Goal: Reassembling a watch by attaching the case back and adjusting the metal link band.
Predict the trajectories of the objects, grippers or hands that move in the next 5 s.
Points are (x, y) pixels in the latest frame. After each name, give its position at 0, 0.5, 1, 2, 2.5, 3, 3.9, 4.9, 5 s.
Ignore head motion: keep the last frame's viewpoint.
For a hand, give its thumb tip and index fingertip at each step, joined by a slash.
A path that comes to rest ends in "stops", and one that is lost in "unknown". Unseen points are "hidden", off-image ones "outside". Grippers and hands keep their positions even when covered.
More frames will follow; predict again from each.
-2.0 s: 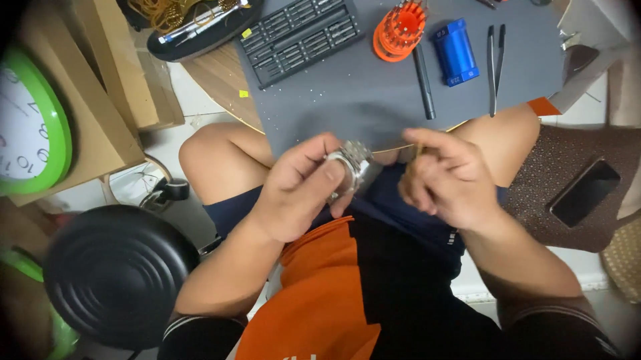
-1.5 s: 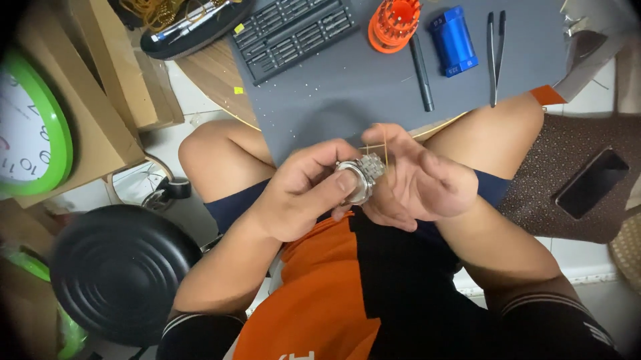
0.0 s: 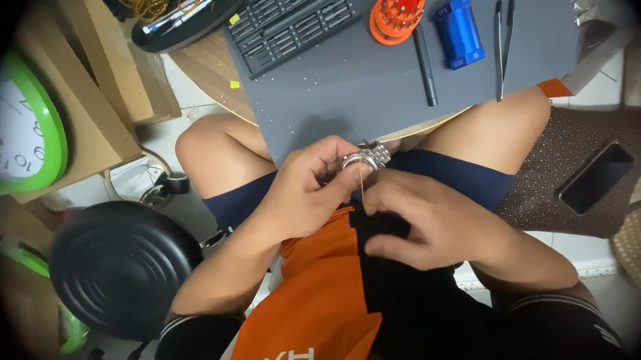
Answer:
silver metal link wristwatch: (363, 164) (363, 158) (354, 157) (351, 175) (338, 148) (350, 172) (359, 203) (340, 132) (341, 132)
yellow rubber band: (362, 181) (361, 179) (355, 187) (365, 208) (359, 174) (366, 198) (375, 188) (357, 162) (348, 175)
left hand: (363, 170)/(367, 172) (359, 159)/(371, 159) (349, 148)/(364, 139) (347, 168)/(361, 156) (330, 140)/(345, 126) (339, 177)/(337, 148) (349, 211)/(365, 195) (332, 134)/(336, 112) (333, 132)/(337, 112)
right hand: (367, 248)/(367, 214) (344, 219)/(351, 198) (342, 238)/(355, 213) (369, 248)/(381, 233) (415, 181)/(400, 202) (482, 158)/(401, 161) (499, 153)/(353, 169) (363, 209)/(360, 198) (340, 239)/(347, 220)

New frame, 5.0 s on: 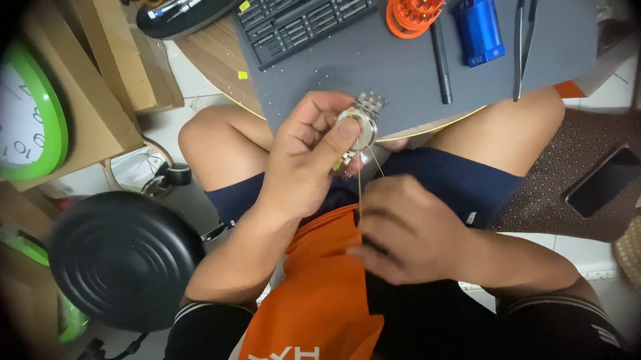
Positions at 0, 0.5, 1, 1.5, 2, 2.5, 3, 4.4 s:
silver metal link wristwatch: (358, 128) (363, 137) (378, 133) (382, 174) (406, 191) (399, 157) (394, 141) (398, 140)
yellow rubber band: (363, 173) (367, 162) (373, 189) (408, 177) (441, 171) (434, 178) hidden (407, 155)
left hand: (350, 128)/(353, 107) (347, 137)/(357, 114) (362, 129)/(373, 105) (371, 162)/(382, 136) (393, 193)/(411, 173) (401, 167)/(410, 131) (395, 137)/(407, 108) (408, 153)/(412, 149)
right hand: (352, 239)/(361, 219) (395, 193)/(387, 174) (360, 248)/(361, 248) (512, 140)/(478, 120) outside/(532, 101) (498, 270)/(457, 191) (402, 196)/(402, 194) (408, 190)/(394, 190)

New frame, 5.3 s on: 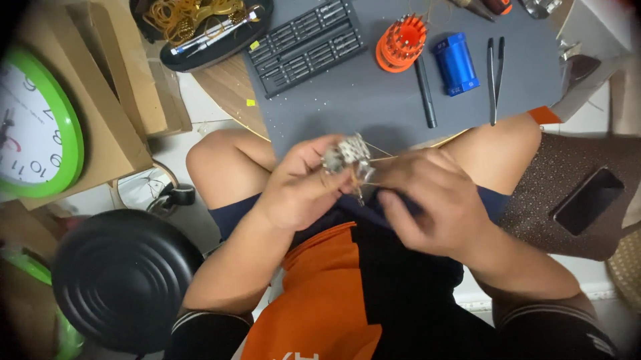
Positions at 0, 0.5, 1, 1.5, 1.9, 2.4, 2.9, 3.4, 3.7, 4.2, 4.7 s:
silver metal link wristwatch: (350, 162) (339, 166) (498, 312) (400, 133) (374, 137) (383, 212) (380, 242) (370, 256) (372, 216) (365, 210) (354, 204)
yellow rubber band: (367, 173) (359, 174) (510, 305) (423, 203) (382, 155) (398, 203) (389, 228) (376, 258) (381, 221) (382, 216) (389, 222)
left hand: (347, 177)/(360, 152) (339, 181)/(354, 159) (467, 306)/(458, 290) (403, 145)/(376, 152) (370, 152)/(375, 146) (375, 216)/(373, 202) (351, 233)/(382, 234) (350, 251)/(356, 254) (361, 228)/(371, 208) (356, 219)/(357, 214) (357, 217)/(362, 215)
right hand: (384, 200)/(381, 188) (372, 237)/(376, 217) (387, 223)/(396, 217) (348, 222)/(357, 181) (425, 177)/(412, 190) (479, 185)/(429, 201) (516, 171)/(375, 196) (509, 183)/(377, 235) (535, 194)/(380, 212) (518, 177)/(373, 203) (477, 214)/(374, 216)

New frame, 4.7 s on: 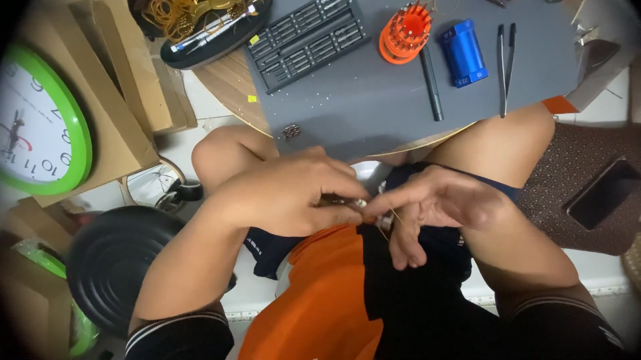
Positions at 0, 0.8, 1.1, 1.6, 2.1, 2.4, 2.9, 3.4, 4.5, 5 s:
silver metal link wristwatch: (351, 203) (348, 142) (348, 135) (348, 145) (345, 149) (356, 167) (354, 150) (364, 168) (373, 159) (370, 151)
yellow rubber band: (387, 222) (352, 144) (352, 148) (353, 150) (344, 162) (361, 182) (356, 159) (366, 178) (372, 166) (372, 150)
left hand: (354, 216)/(359, 214) (346, 156)/(355, 137) (342, 145)/(357, 136) (342, 158)/(356, 131) (336, 152)/(357, 137) (342, 172)/(365, 156) (341, 156)/(358, 131) (354, 177)/(371, 165) (363, 171)/(378, 153) (358, 156)/(373, 131)
right hand: (478, 217)/(372, 214) (370, 192)/(365, 161) (355, 227)/(353, 219) (380, 186)/(391, 157) (349, 228)/(346, 197) (371, 261)/(376, 232) (351, 215)/(355, 184) (429, 190)/(401, 203) (381, 195)/(378, 183) (384, 176)/(399, 137)

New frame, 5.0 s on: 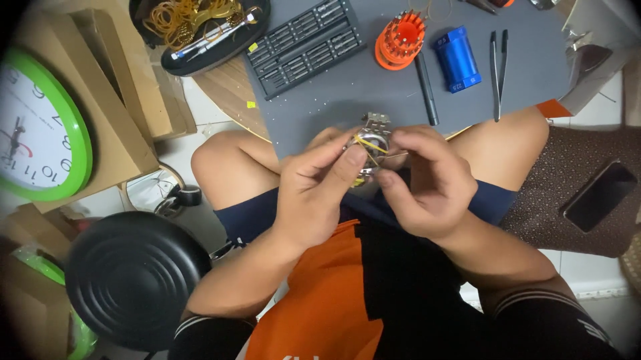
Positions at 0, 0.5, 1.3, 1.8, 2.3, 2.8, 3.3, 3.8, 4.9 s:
silver metal link wristwatch: (370, 150) (371, 145) (369, 147) (373, 149) (398, 162) (394, 191) (397, 157) (403, 114) (370, 149)
yellow rubber band: (372, 149) (373, 142) (369, 140) (375, 146) (400, 163) (407, 197) (406, 150) (414, 105) (380, 146)
left hand: (357, 155)/(372, 130) (365, 151)/(375, 130) (359, 143)/(372, 137) (369, 162)/(379, 135) (387, 181)/(392, 158) (358, 186)/(375, 162) (365, 199)/(382, 193) (324, 186)/(340, 159) (337, 215)/(365, 202)
right hand: (383, 175)/(397, 136) (382, 161)/(391, 149) (393, 152)/(401, 123) (389, 159)/(398, 125) (401, 178)/(394, 167) (395, 207)/(389, 174) (435, 124)/(431, 114) (450, 82)/(444, 71) (406, 176)/(398, 149)

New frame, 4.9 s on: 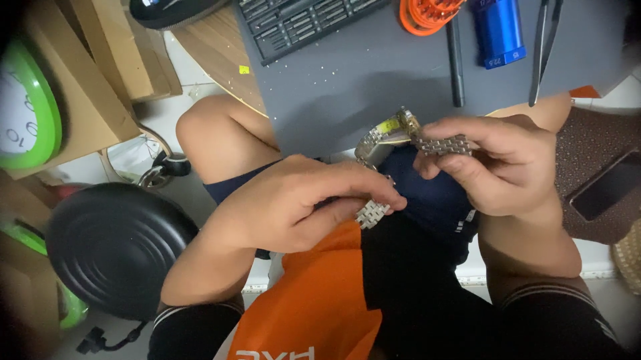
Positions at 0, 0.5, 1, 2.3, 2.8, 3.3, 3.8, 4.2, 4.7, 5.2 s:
silver metal link wristwatch: (399, 130) (405, 153) (396, 159) (394, 158) (415, 161) (411, 149) (427, 155) (429, 152) (420, 188) (422, 184)
yellow rubber band: (412, 127) hidden hidden hidden hidden (442, 148) (457, 171) (461, 166) hidden hidden
left hand: (354, 209)/(393, 198) (367, 183)/(376, 184) (381, 178)/(383, 180) (381, 157)/(386, 163) (396, 147)/(407, 158) (405, 206)/(401, 208) (426, 231)/(428, 231) (423, 230)/(426, 230) (412, 209)/(413, 213) (406, 162)/(428, 177)
right hand: (437, 163)/(431, 130) (415, 178)/(417, 135) (392, 182)/(393, 148) (391, 173)/(384, 135) (403, 176)/(424, 148) (420, 207)/(424, 196) (428, 248)/(521, 320) (444, 256)/(487, 282) (412, 216)/(431, 187) (422, 207)/(440, 163)

